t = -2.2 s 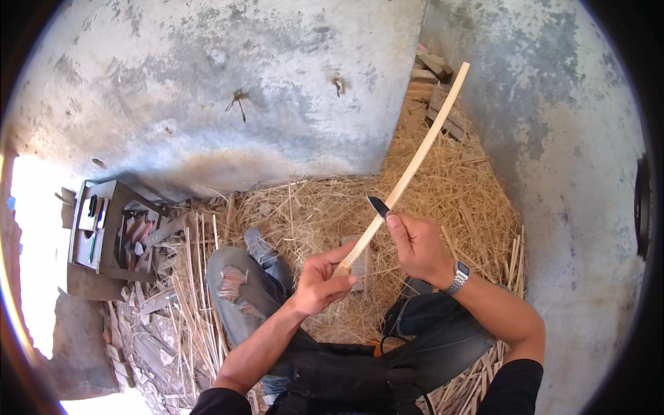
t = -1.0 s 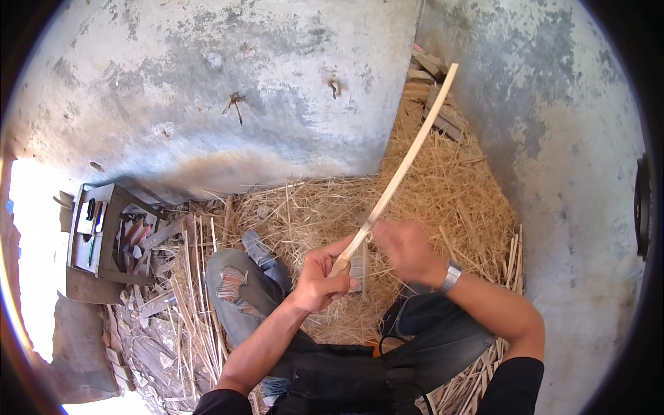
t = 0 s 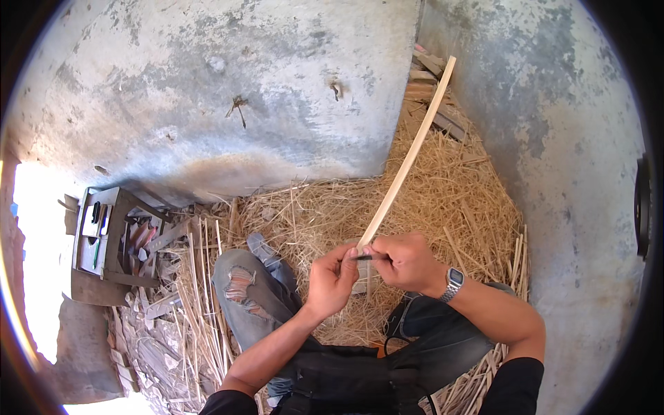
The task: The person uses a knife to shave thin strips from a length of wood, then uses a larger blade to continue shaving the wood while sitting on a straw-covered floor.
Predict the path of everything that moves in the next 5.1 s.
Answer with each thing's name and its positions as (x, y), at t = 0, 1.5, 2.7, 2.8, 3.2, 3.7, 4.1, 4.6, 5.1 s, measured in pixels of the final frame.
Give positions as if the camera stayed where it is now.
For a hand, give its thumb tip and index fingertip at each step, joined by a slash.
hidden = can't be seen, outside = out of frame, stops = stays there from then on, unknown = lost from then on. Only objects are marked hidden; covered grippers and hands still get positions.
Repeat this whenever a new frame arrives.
long pale wooden strip: (409, 161) (401, 155) (404, 160) (399, 154) (396, 157) (401, 160) (416, 171) (390, 165) (399, 159)
small knife with pink handle: (373, 257) (367, 231) (372, 222) (379, 203) (357, 245) (372, 238) (370, 255) (385, 221) (356, 246)
left hand: (354, 253)/(365, 247) (350, 264)/(360, 238) (350, 271)/(362, 235) (347, 269)/(359, 232) (349, 273)/(359, 243) (351, 254)/(357, 241) (354, 249)/(367, 252) (349, 252)/(358, 230) (353, 270)/(364, 252)
right hand: (371, 253)/(378, 257) (372, 237)/(376, 242) (377, 222)/(381, 235) (385, 209)/(387, 224) (363, 245)/(376, 271) (362, 252)/(365, 244) (370, 273)/(378, 269) (389, 231)/(392, 236) (362, 251)/(367, 265)

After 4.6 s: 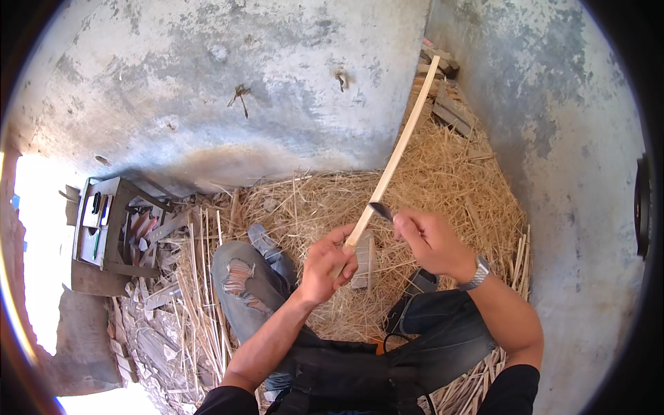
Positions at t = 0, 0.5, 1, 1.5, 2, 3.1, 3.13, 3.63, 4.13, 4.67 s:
long pale wooden strip: (395, 158) (405, 151) (391, 146) (417, 164) (430, 162) (385, 143) (386, 144) (349, 167) (323, 163) (438, 143)
small knife with pink handle: (389, 216) (359, 240) (374, 230) (376, 245) (378, 244) (372, 252) (371, 255) (347, 314) (378, 255) (432, 198)
left hand: (351, 246)/(361, 224) (355, 265)/(366, 246) (359, 266)/(356, 218) (359, 249)/(371, 246) (369, 247)/(379, 261) (357, 240)/(369, 238) (356, 241)/(369, 240) (338, 218)/(349, 239) (319, 204)/(339, 215) (371, 250)/(381, 245)
right hand: (392, 226)/(396, 231) (364, 246)/(369, 261) (372, 237)/(381, 267) (378, 258)/(372, 250) (386, 271)/(394, 269) (366, 266)/(376, 256) (366, 268)/(376, 260) (353, 324)/(355, 317) (381, 281)/(390, 265) (392, 216)/(400, 232)

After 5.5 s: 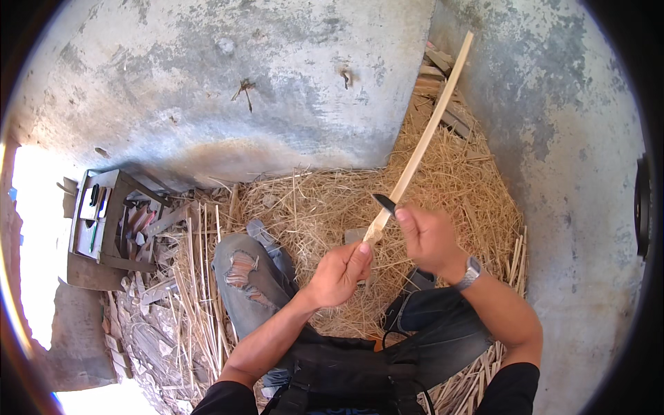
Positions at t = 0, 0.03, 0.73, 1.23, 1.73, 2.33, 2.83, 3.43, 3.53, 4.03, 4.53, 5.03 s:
long pale wooden strip: (418, 154) (417, 153) (427, 127) (445, 169) (438, 141) (412, 148) (395, 155) (431, 185) (430, 162) (389, 146) (393, 162) (399, 169)
small knife with pink handle: (392, 207) (390, 208) (388, 224) (393, 238) (436, 186) (390, 213) (363, 249) (483, 122) (467, 151) (407, 203) (368, 228) (378, 216)
left hand: (365, 245)/(358, 272) (364, 244)/(358, 271) (358, 240)/(352, 267) (370, 249)/(361, 257) (361, 248)/(355, 272) (367, 251)/(376, 229) (353, 269)/(368, 221) (367, 271)/(390, 260) (362, 261)/(384, 254) (354, 242)/(364, 231) (357, 252)/(360, 227) (353, 256)/(363, 236)
right hand: (400, 210)/(406, 223) (395, 216)/(400, 228) (390, 228)/(394, 258) (388, 249)/(392, 245) (406, 203)/(407, 200) (391, 224)/(398, 238) (369, 253)/(385, 253) (483, 133)/(479, 155) (466, 154)/(463, 171) (408, 212)/(414, 223) (371, 233)/(389, 238) (389, 213)/(399, 218)

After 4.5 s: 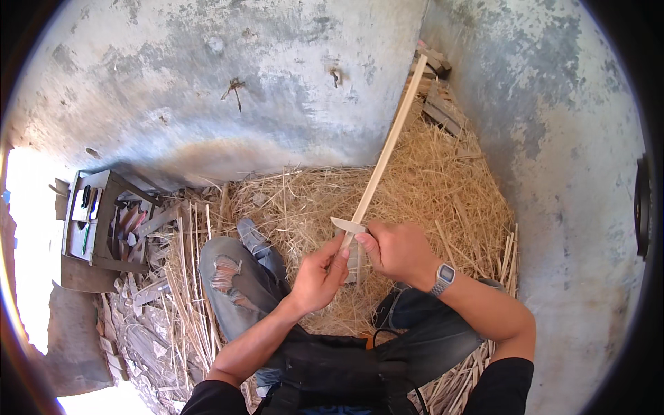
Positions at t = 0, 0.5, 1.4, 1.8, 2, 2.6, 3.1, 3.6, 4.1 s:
long pale wooden strip: (382, 163) (388, 169) (439, 193) (396, 204) (393, 208) (413, 222) (386, 216) (374, 192) (379, 198)
small knife with pink handle: (357, 229) (366, 217) (506, 131) (438, 164) (441, 166) (497, 125) (410, 168) (341, 236) (439, 157)
left hand: (346, 253)/(349, 228) (342, 258)/(352, 237) (358, 277)/(375, 268) (359, 263)/(368, 244) (357, 266)/(365, 240) (356, 275)/(366, 249) (353, 266)/(360, 241) (351, 253)/(354, 228) (351, 258)/(357, 230)
right hand: (360, 235)/(378, 239) (378, 215)/(388, 219) (499, 134)/(480, 147) (412, 189)/(418, 175) (416, 192)/(425, 177) (496, 138)/(503, 114) (425, 185)/(415, 159) (369, 240)/(344, 225) (423, 177)/(440, 136)

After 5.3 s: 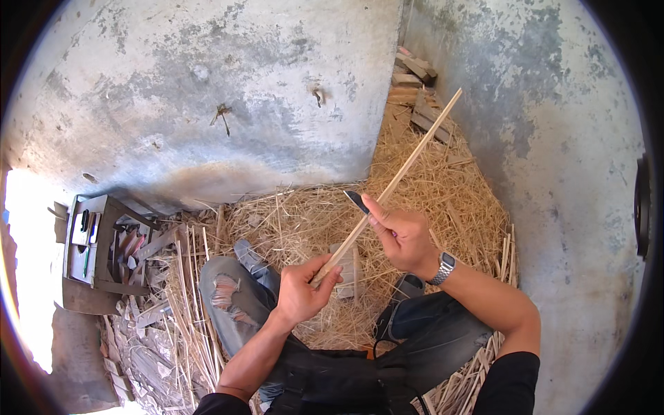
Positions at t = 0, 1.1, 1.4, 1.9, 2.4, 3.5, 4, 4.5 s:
long pale wooden strip: (375, 209) (377, 195) (379, 197) (375, 198) (370, 193) (388, 179) (370, 190) (363, 195)
small knife with pink handle: (363, 206) (326, 244) (328, 240) (333, 248) (355, 233) (385, 210) (356, 229) (349, 219)
left hand: (338, 271)/(337, 257) (343, 269)/(341, 258) (345, 267)/(344, 255) (346, 268)/(341, 264) (336, 261)/(334, 239) (338, 258)/(339, 244) stops
right hand: (377, 226)/(362, 201) (354, 250)/(333, 230) (346, 255)/(329, 229) (345, 261)/(328, 235) (341, 258)/(353, 244) (357, 234)/(378, 226) (358, 238)/(362, 241) (353, 232)/(367, 230)

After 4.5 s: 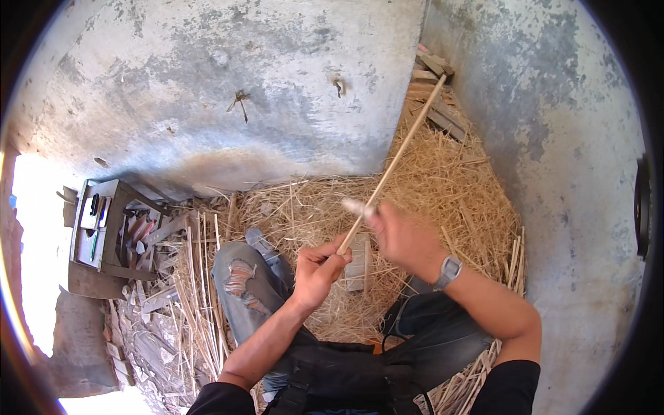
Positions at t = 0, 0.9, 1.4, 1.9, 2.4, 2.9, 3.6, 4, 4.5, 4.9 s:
long pale wooden strip: (380, 187) (429, 199) (416, 207) (379, 203) (364, 197) (374, 221) (376, 214) (362, 214) (388, 251) (377, 242)
small knife with pink handle: (365, 211) (515, 137) (470, 158) (354, 247) (360, 222) (484, 162) (374, 222) (363, 225) (486, 134) (463, 165)
left hand: (346, 257)/(353, 237) (333, 275)/(346, 260) (359, 275)/(372, 258) (351, 258)/(361, 252) (346, 244)/(353, 252) (342, 276)/(353, 258) (351, 256)/(364, 250) (344, 254)/(357, 240) (355, 289)/(369, 267) (351, 280)/(364, 255)
right hand: (369, 224)/(382, 223) (513, 138)/(510, 144) (443, 160)/(441, 167) (362, 254)/(376, 256) (365, 228)/(384, 226) (491, 150)/(484, 158) (379, 233)/(392, 239) (366, 232)/(387, 228) (480, 139)/(484, 158) (439, 168)/(441, 173)

